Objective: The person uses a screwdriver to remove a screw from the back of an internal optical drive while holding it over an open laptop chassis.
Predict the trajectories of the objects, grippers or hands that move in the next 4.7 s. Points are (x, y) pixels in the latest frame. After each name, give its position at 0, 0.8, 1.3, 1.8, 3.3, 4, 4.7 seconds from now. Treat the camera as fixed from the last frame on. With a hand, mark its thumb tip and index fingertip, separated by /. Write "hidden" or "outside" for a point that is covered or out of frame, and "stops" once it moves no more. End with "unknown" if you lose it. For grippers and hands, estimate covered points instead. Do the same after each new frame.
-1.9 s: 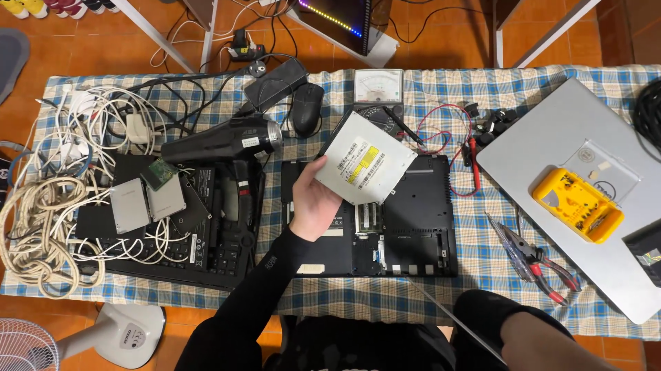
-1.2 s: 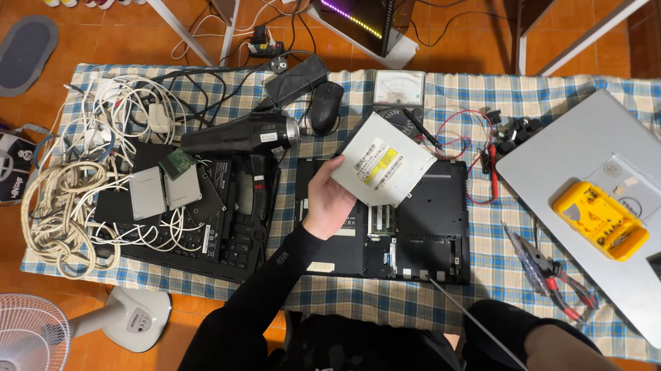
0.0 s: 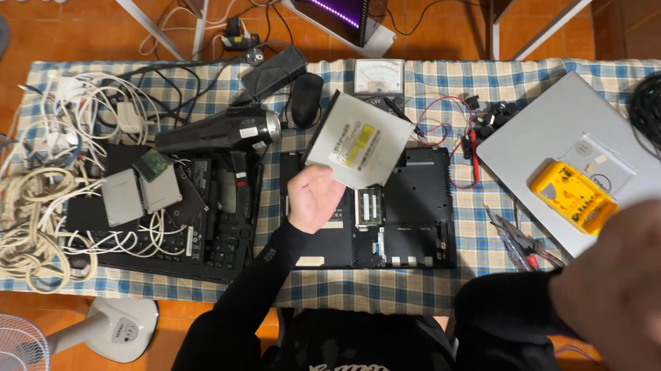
silver optical drive: (359, 141) (334, 119) (328, 121) (330, 120) (338, 121) stops
yellow and red screwdriver: (491, 258) (532, 120) (533, 121) (509, 122) (515, 129) (494, 122) (468, 135)
left hand: (323, 165)/(343, 145) (338, 163)/(343, 135) (334, 160)/(343, 137) (333, 160)/(340, 133) (337, 162)/(344, 140) (335, 157)/(336, 128) (335, 155)/(337, 127)
right hand: (538, 178)/(554, 142) (500, 122)/(521, 100) (546, 111)/(548, 85) (542, 119)/(554, 94) (523, 133)/(546, 108) (498, 124)/(533, 100) (478, 134)/(508, 104)

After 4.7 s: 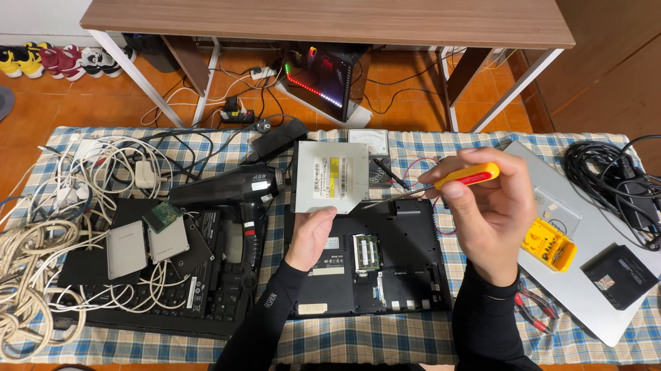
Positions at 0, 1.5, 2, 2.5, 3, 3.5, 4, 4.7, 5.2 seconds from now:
silver optical drive: (330, 177) (334, 181) (334, 183) (339, 187) (342, 186) (343, 190) stops
yellow and red screwdriver: (442, 183) (428, 187) (438, 179) (437, 175) (418, 174) (404, 178) (404, 180) (393, 196) (393, 193)
left hand: (330, 210)/(330, 186) (332, 216)/(332, 192) (330, 219)/(331, 199) (336, 223)/(334, 198) (342, 224)/(339, 202) (343, 227)/(341, 206) (344, 226)/(340, 203) (344, 227)/(341, 206) (345, 227)/(344, 208)
right hand: (449, 183)/(467, 162) (430, 188)/(447, 163) (448, 176)/(467, 142) (443, 175)/(468, 139) (420, 178)/(438, 143) (399, 181)/(413, 149) (398, 183)/(411, 151) (392, 202)/(395, 167) (382, 198)/(392, 170)

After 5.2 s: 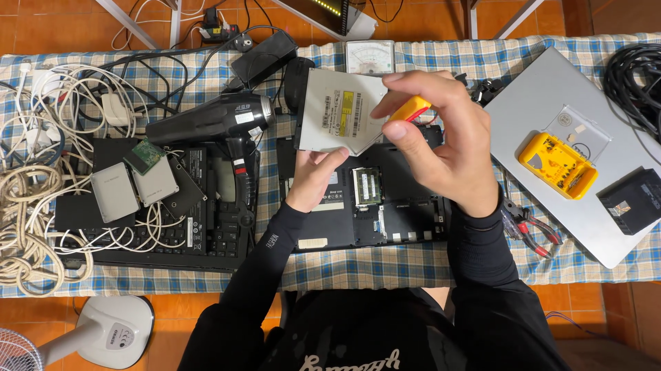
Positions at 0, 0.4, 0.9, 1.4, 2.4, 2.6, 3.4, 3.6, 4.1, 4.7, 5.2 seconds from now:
right hand: (385, 124)/(399, 85) (384, 121)/(393, 79) (374, 134)/(388, 93) (382, 118)/(406, 89) (388, 114)/(396, 83) (380, 126)/(391, 93) (387, 115)/(398, 88) (397, 115)/(398, 80) (393, 118)/(400, 82) (383, 122)/(392, 88) (382, 126)/(392, 85)

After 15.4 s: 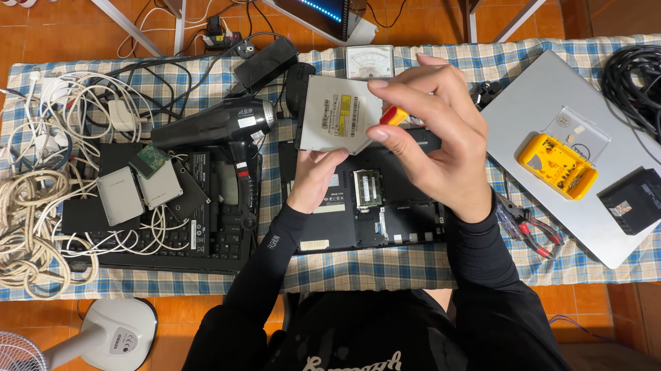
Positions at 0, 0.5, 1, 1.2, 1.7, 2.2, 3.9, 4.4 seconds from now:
right hand: (367, 131)/(378, 84) (376, 128)/(383, 85) (378, 121)/(384, 77) (372, 128)/(379, 83) (372, 126)/(382, 92) (376, 123)/(382, 83) unknown

